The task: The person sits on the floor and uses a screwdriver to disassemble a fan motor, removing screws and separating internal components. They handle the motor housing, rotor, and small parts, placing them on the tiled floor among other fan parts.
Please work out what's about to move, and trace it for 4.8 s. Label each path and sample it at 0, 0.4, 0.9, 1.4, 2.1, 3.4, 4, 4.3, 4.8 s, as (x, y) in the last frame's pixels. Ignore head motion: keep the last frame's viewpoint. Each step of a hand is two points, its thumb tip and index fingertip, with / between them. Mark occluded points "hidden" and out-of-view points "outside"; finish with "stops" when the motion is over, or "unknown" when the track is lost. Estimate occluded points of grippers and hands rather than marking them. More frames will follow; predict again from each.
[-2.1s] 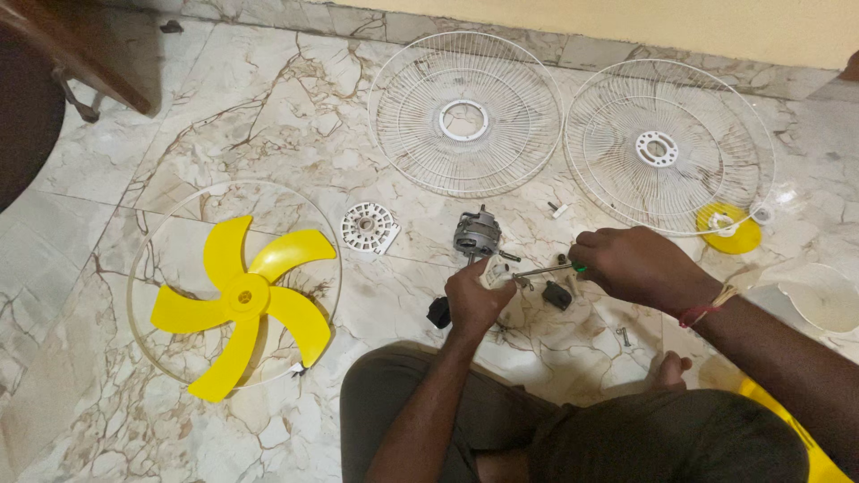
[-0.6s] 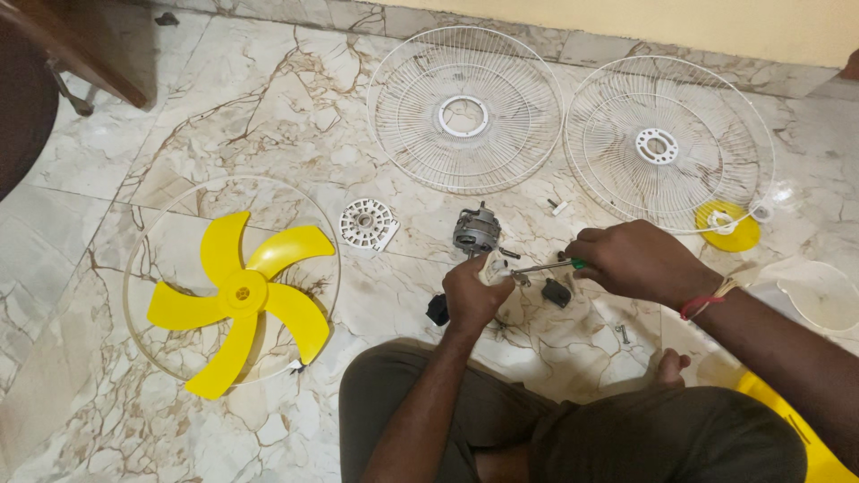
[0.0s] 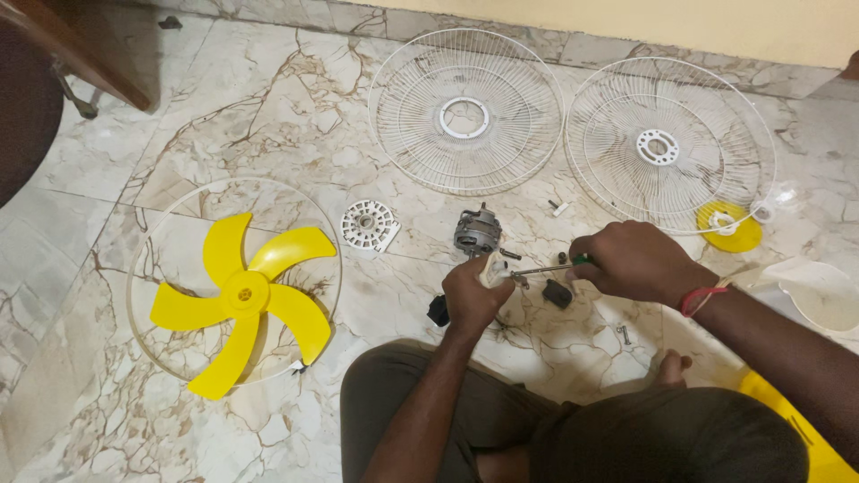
green-handled screwdriver: (569, 266) (568, 266) (572, 273) (570, 268) (572, 273) (565, 247) (597, 235) (581, 234) (572, 250)
white plastic gearbox with metal link arm: (494, 271) (494, 269) (499, 274) (491, 267) (495, 273) (469, 251) (498, 273) (508, 285) (483, 260)
left hand: (511, 277)/(504, 259) (511, 277)/(504, 259) (519, 280)/(512, 265) (510, 273)/(501, 257) (512, 278)/(504, 257) (496, 250)/(485, 242) (521, 290)/(518, 264) (528, 310)/(528, 284) (513, 269)/(490, 237)
right hand: (574, 277)/(581, 269) (594, 277)/(570, 254) (583, 286)/(583, 277) (598, 285)/(577, 255) (591, 292)/(581, 267) (524, 294)/(553, 287) (552, 263)/(576, 267) (547, 262)/(567, 265) (548, 278)/(564, 285)

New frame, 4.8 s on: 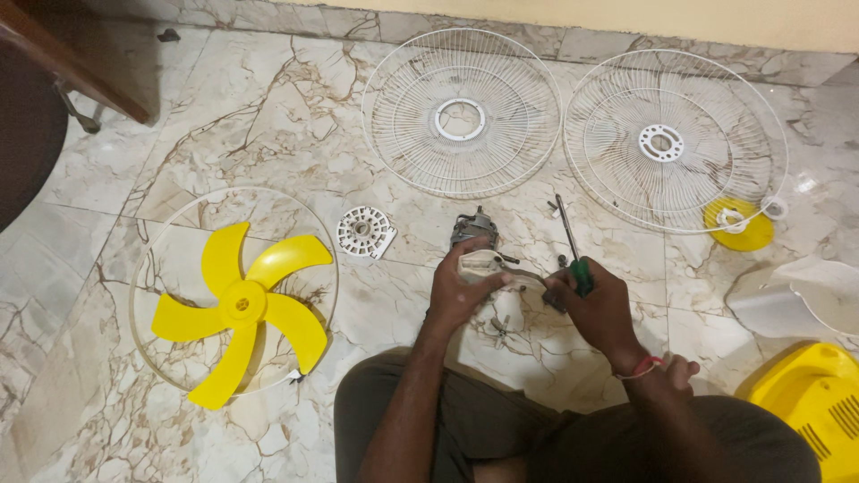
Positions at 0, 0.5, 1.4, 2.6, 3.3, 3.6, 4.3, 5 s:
green-handled screwdriver: (574, 254) (554, 264) (540, 267) (541, 268) (551, 282) (549, 286) stops
white plastic gearbox with metal link arm: (481, 267) (482, 264) (491, 277) (489, 277) (463, 273) (464, 274) (467, 276) (474, 281)
left hand: (511, 276)/(488, 242) (507, 273)/(483, 268) (503, 277)/(503, 264) (502, 277)/(501, 265) (479, 271)/(472, 249) (479, 273)/(471, 251) (483, 274)/(473, 255) (485, 282)/(479, 262)
right hand: (550, 283)/(567, 291) (526, 299)/(533, 291) (523, 302)/(513, 295) (526, 300)/(515, 294) (559, 300)/(567, 274) (563, 304)/(566, 277) (562, 305)/(565, 278) (563, 305)/(562, 284)

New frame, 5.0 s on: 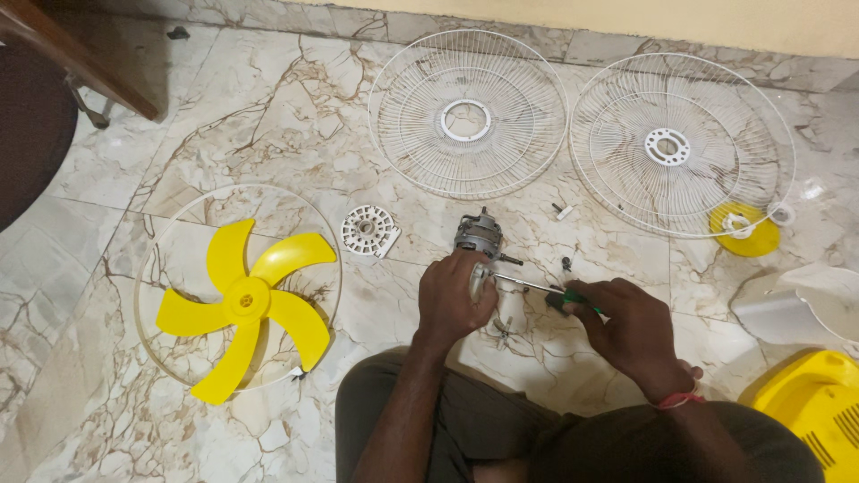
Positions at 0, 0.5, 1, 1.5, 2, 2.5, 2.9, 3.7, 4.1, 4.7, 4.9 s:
green-handled screwdriver: (557, 293) (553, 298) (554, 299) (555, 305) (550, 289) (585, 261) (565, 270) (595, 257) (577, 261) (557, 271) (558, 272)
white plastic gearbox with metal link arm: (479, 280) (481, 285) (484, 288) (486, 288) (475, 274) (459, 265) (474, 268) (496, 285) (481, 272) (473, 265) (475, 267)
left hand: (489, 282)/(484, 261) (491, 284)/(487, 265) (497, 288)/(491, 270) (498, 292)/(492, 276) (499, 275)/(482, 255) (499, 269)/(476, 246) (507, 276)/(489, 253) (520, 298)/(515, 285) (499, 280)/(499, 267) (489, 274)/(490, 254) (495, 270)/(490, 257)
right hand: (568, 306)/(567, 285) (566, 311)/(568, 293) (566, 315)/(564, 291) (565, 320)/(566, 297) (559, 305)/(564, 285) (564, 276)/(571, 277) (542, 288)/(536, 288) (567, 267)/(562, 268) (552, 275)/(549, 281) (537, 290)/(536, 294) (537, 289)/(536, 292)

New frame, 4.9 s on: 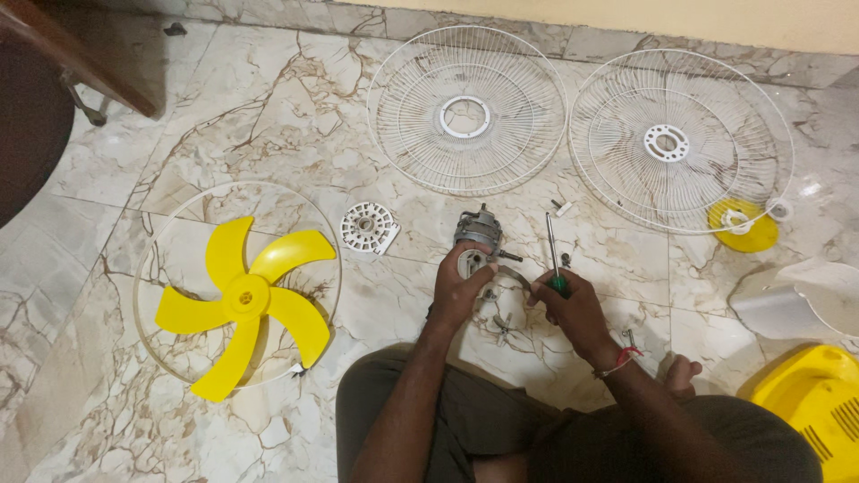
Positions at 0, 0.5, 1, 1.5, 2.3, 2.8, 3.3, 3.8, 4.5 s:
green-handled screwdriver: (557, 270) (567, 263) (569, 262) (576, 261) (577, 261) (579, 259) (576, 260) (572, 260) (543, 310)
white plastic gearbox with metal link arm: (474, 266) (477, 268) (479, 270) (482, 290) (481, 290) (485, 282) (493, 285) (511, 344) (445, 272)
left hand: (494, 268)/(489, 255) (502, 271)/(495, 263) (499, 264)/(498, 263) (362, 190)/(293, 169) (357, 191)/(277, 166) (500, 274)/(480, 246) (511, 283)/(508, 283) (519, 359)/(514, 342) (436, 249)/(445, 252)
right hand: (536, 287)/(535, 290) (546, 278)/(544, 283) (547, 277)/(546, 283) (554, 277)/(549, 282) (554, 277)/(549, 285) (559, 274)/(554, 280) (559, 278)/(555, 284) (559, 275)/(558, 280) (557, 322)/(556, 321)

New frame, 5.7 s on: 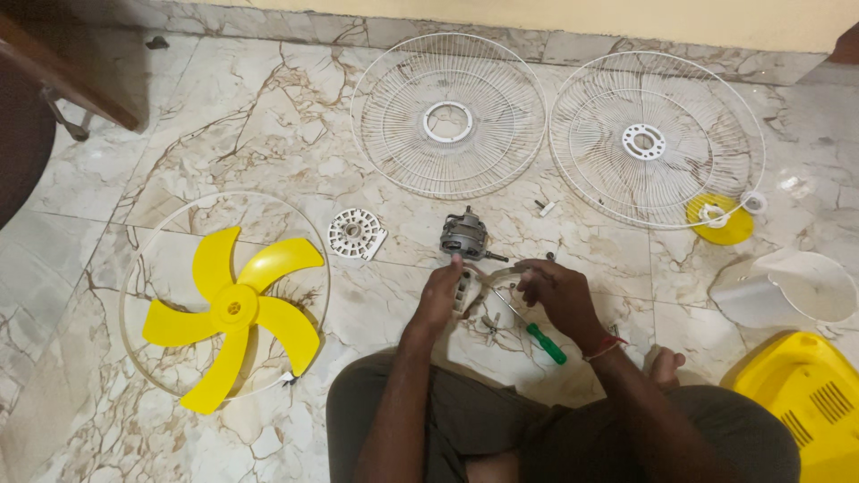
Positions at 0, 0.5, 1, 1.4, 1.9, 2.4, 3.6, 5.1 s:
white plastic gearbox with metal link arm: (466, 288) (457, 284) (454, 284) (431, 269) (367, 264) (417, 266) (418, 255) (464, 266)
left hand: (455, 257)/(480, 278) (448, 253)/(467, 263) (443, 253)/(462, 257) (424, 248)/(429, 243) (371, 250)/(335, 233) (403, 241)/(398, 228) (414, 239)/(420, 229) (485, 255)/(479, 248)
right hand: (527, 276)/(518, 268) (529, 287)/(520, 265) (519, 306)/(520, 304) (525, 306)/(523, 304) (527, 299)/(524, 300) (528, 303)/(525, 304) (525, 300)/(523, 301) (524, 272)/(520, 262)

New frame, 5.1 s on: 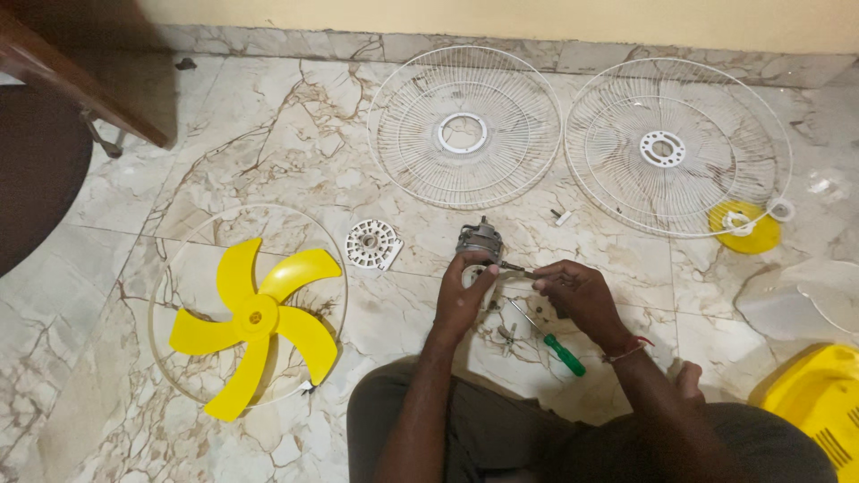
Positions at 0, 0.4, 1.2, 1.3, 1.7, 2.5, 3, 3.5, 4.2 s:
white plastic gearbox with metal link arm: (475, 278) (461, 284) (490, 294) (492, 293) (487, 293) (402, 271) (425, 278) (405, 274) (405, 272)
left hand: (496, 267)/(490, 260) (461, 255)/(467, 254) (480, 261)/(501, 277) (483, 261)/(504, 280) (477, 259)/(500, 273) (425, 278)/(398, 258) (436, 285)/(414, 265) (420, 280)/(391, 259) (474, 286)/(470, 281)
right hand: (536, 284)/(532, 273) (639, 285)/(642, 254) (553, 300)/(549, 281) (553, 297)/(548, 285) (566, 287)/(564, 260) (574, 321)/(572, 306) (568, 320)/(572, 307) (581, 297)/(586, 274) (571, 301)/(574, 286)

